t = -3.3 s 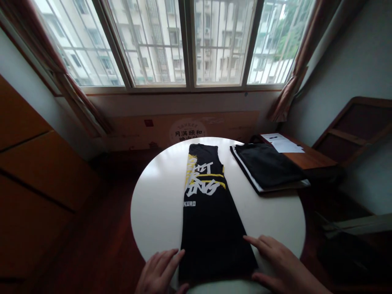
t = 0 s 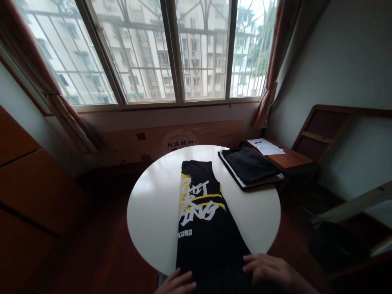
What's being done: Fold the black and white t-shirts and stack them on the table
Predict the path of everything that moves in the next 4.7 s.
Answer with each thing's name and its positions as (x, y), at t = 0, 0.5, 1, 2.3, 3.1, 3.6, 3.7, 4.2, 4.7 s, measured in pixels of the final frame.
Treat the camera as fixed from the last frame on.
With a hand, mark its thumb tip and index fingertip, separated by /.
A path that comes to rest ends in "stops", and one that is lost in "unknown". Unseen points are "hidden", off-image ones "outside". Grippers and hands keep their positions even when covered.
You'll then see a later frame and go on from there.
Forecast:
black t-shirt with white and yellow print: (203, 222) (205, 221) (203, 207) (200, 199) (201, 198) (202, 205) (202, 204) (201, 198) (200, 197)
right hand: outside/(250, 287) (247, 224)/(240, 218) (212, 171)/(210, 172) (189, 189)/(182, 180) (210, 209)/(200, 194) (233, 231)/(223, 224) (234, 228)/(223, 224) (227, 224)/(219, 212) (227, 214)/(219, 208)

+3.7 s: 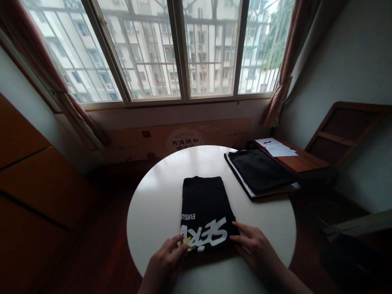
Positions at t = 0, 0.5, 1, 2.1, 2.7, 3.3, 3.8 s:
black t-shirt with white and yellow print: (206, 216) (205, 210) (204, 208) (265, 125) (262, 167) stops
left hand: (181, 251)/(188, 247) (181, 246)/(188, 228) (184, 231)/(190, 224) (254, 115)/(254, 114) (261, 187)/(266, 187) (246, 193)/(246, 176) (192, 210)/(189, 197)
right hand: (241, 246)/(230, 240) (234, 243)/(225, 228) (234, 229)/(225, 221) (298, 108)/(295, 106) (294, 177)/(283, 174) (294, 176)/(280, 163) (256, 221)/(242, 211)

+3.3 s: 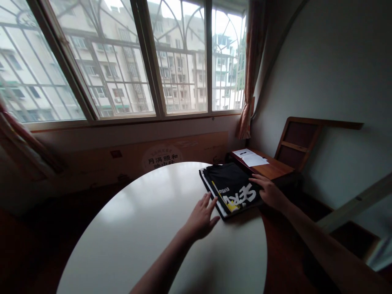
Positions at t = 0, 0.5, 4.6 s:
left hand: (218, 218)/(217, 197) (158, 250)/(156, 232) (210, 193)/(207, 193)
right hand: (262, 191)/(248, 179) (228, 253)/(213, 242) unknown

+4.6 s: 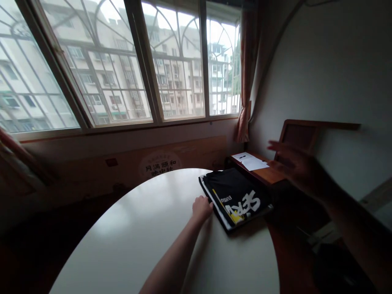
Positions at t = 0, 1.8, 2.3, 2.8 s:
black t-shirt with white and yellow print: (236, 197) (158, 189) (117, 180) hidden
plain black t-shirt: hidden (222, 214) (222, 214) (230, 202)

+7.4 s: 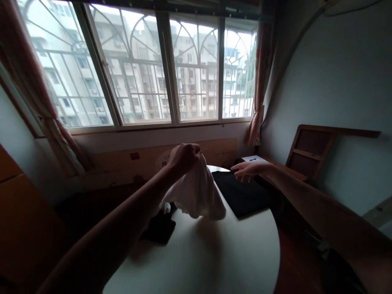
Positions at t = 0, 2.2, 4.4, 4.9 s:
white t-shirt: hidden (139, 217) hidden (153, 186)
white t-shirt: (196, 192) (192, 181) (199, 223) (166, 226)
plain black t-shirt: (242, 194) (236, 137) (239, 233) (205, 226)
left hand: (197, 152)/(197, 157) (182, 105)/(181, 109) unknown
right hand: (236, 178)/(232, 175) (240, 80)/(241, 84) (223, 214)/(216, 215) unknown

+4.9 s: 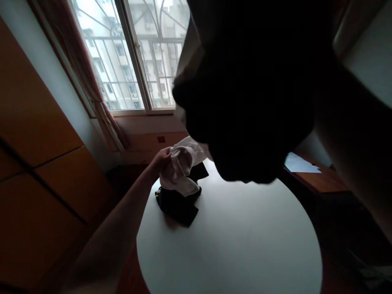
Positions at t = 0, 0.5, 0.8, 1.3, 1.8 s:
white t-shirt: (189, 209) (161, 205) (167, 196) (164, 186) (163, 187)
plain black t-shirt: (228, 218) (201, 206) (205, 202) (187, 207) (191, 199)

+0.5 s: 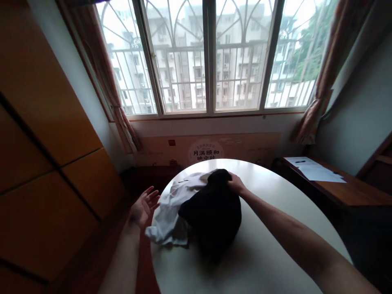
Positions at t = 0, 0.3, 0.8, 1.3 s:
white t-shirt: (175, 208) (181, 200) (177, 189) (176, 190)
plain black t-shirt: (214, 212) (219, 208) (200, 212) (204, 204)
right hand: (224, 177)/(221, 173) (233, 169)/(231, 165) (204, 186)/(200, 181) (209, 178)/(209, 179)

